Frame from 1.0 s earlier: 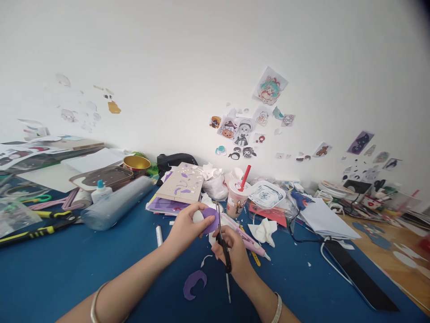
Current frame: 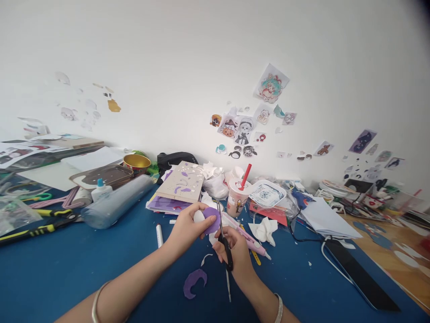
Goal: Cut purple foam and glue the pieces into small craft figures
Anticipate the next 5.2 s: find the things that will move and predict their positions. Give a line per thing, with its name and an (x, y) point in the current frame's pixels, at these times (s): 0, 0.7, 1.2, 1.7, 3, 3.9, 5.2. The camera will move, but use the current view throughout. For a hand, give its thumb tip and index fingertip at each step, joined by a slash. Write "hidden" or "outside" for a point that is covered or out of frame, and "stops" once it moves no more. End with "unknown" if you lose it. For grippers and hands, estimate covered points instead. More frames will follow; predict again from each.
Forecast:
black-handled scissors: (224, 237) (224, 239) (229, 232) (225, 239) (226, 239) (279, 264) (282, 267)
round purple foam piece: (211, 220) (212, 222) (209, 217) (213, 222) (213, 223) (211, 212) (184, 254)
left hand: (217, 216)/(211, 214) (218, 219)/(212, 218) (215, 212)/(209, 212) (219, 218)/(211, 217) (219, 220)/(211, 217) (213, 211)/(209, 208) (204, 208)/(200, 225)
right hand: (210, 242)/(216, 239) (210, 244)/(214, 236) (218, 236)/(220, 226) (214, 241)/(213, 235) (214, 242)/(216, 241) (286, 276)/(282, 263) (190, 258)/(188, 255)

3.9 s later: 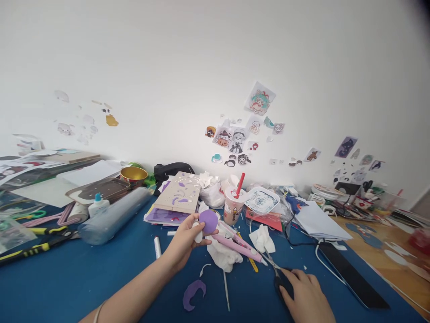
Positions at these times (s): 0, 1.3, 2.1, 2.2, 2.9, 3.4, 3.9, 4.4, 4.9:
round purple foam piece: (208, 222) (184, 265) (186, 266) (186, 266) (190, 266) (194, 232) (208, 222) (208, 215) (209, 212)
white oval cutout: (198, 233) hidden (191, 248) (190, 247) (205, 231) (204, 237) (208, 232) (209, 223) (210, 219)
left hand: (211, 221)/(207, 218) (202, 218)/(198, 235) (203, 230)/(208, 234) (201, 225)/(208, 232) (176, 273)/(187, 260) (204, 233)/(203, 233) (209, 225)/(207, 226) (209, 221)/(207, 218) (207, 219)/(206, 215)
right hand: (284, 282)/(280, 269) (190, 269)/(187, 266) (194, 246)/(197, 240) (193, 249)/(197, 243) (206, 230)/(207, 228) (207, 235)/(205, 234) (210, 227)/(207, 228) (214, 224)/(212, 217) (216, 223)/(214, 216)

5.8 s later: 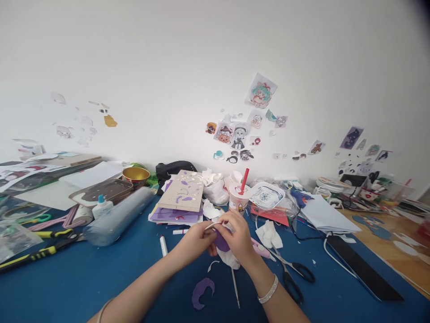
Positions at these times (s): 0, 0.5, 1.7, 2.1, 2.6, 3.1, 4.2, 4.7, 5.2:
round purple foam piece: (222, 240) (225, 241) (218, 220) (216, 213) (216, 212) stops
white oval cutout: (214, 225) (223, 219) (219, 231) (217, 222) (216, 220) stops
blue hot glue gun: (298, 198) (298, 198) (298, 198) (298, 198) (298, 198) (298, 198) (298, 198) (307, 190) (315, 182)
left hand: (221, 236)/(221, 235) (224, 238)/(221, 238) (221, 222)/(219, 226) (215, 216)/(212, 217) stops
right hand: (217, 223)/(217, 226) (226, 216)/(225, 216) (218, 225)/(217, 226) (220, 225)/(219, 214) (223, 223)/(220, 216) (225, 219)/(225, 208) (253, 203)/(251, 201) unknown

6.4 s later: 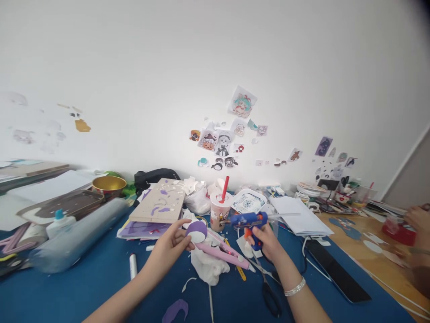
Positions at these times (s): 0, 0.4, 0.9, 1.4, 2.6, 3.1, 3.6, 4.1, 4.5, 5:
round purple foam piece: (198, 230) (199, 234) (199, 235) (201, 237) (208, 260) (212, 283) (211, 284) (205, 286) (201, 285) (200, 280)
white oval cutout: (196, 237) (199, 242) (199, 243) (200, 244) (204, 266) (205, 285) (203, 283) (196, 286) stops
blue hot glue gun: (251, 222) (232, 232) (231, 235) (235, 226) (266, 241) stops
yellow tweezers: (241, 271) (241, 271) (241, 271) (241, 271) (241, 271) (231, 271) (223, 270) hidden hidden hidden
left hand: (195, 233)/(193, 223) (197, 239)/(196, 232) (197, 240)/(197, 233) (197, 240)/(197, 234) (206, 259)/(204, 254) (204, 273)/(209, 272) (205, 273)/(207, 275) (200, 269)/(202, 274) (211, 268)/(210, 275) (192, 251)/(185, 267)
right hand: (253, 226)/(250, 232) (230, 239)/(231, 234) (230, 241)/(228, 235) (235, 233)/(235, 229) (231, 239)/(232, 243) (227, 249)/(221, 246) (230, 261)/(218, 259) (230, 255)/(222, 257) (222, 264)/(212, 261) (227, 257)/(217, 253)

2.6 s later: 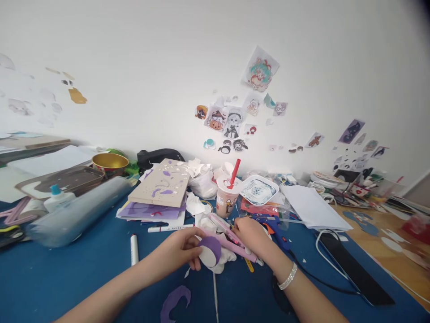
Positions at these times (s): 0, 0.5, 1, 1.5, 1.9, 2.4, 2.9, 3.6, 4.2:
round purple foam piece: (212, 249) (216, 271) (215, 272) (208, 273) (204, 274) (202, 267) stops
white oval cutout: (208, 257) (208, 275) (207, 273) (198, 274) stops
yellow tweezers: (249, 265) (238, 263) (228, 261) hidden hidden hidden (216, 270) (218, 272) (222, 269)
left hand: (210, 249)/(208, 242) (207, 262)/(212, 261) (208, 262)/(211, 263) (203, 257)/(204, 261) (216, 259)/(214, 265) (194, 238)/(187, 254) (198, 271)/(195, 264) stops
right hand: (237, 226)/(237, 231) (234, 241)/(227, 236) (237, 253)/(223, 249) (237, 246)/(227, 246) (228, 256)/(217, 251) (234, 248)/(222, 243) (224, 262)/(219, 265) (224, 259)/(221, 266) (225, 255)/(221, 258)

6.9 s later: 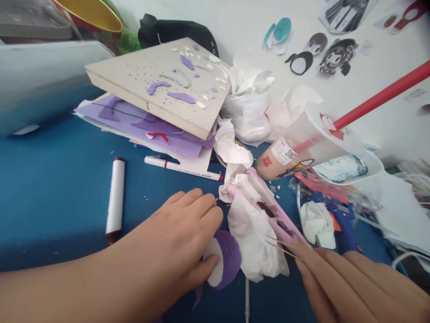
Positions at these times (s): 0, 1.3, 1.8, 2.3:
yellow tweezers: (289, 249) hidden hidden outside
crumpled white tissue: (257, 244) (261, 250) (268, 265) (290, 264)
left hand: (215, 247)/(212, 240) (234, 216)/(233, 221) (269, 245)/(284, 234) (285, 238)/(285, 226)
right hand: (307, 275)/(290, 252) (302, 262)/(279, 241) (307, 261)/(289, 250) outside/(421, 275)

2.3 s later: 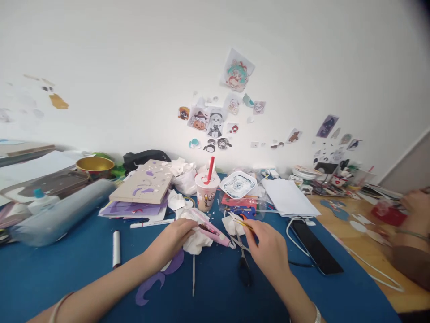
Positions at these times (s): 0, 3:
yellow tweezers: (243, 223) (272, 246)
crumpled white tissue: (196, 239) (195, 252)
right hand: (247, 227)/(245, 222) (279, 252)/(271, 246)

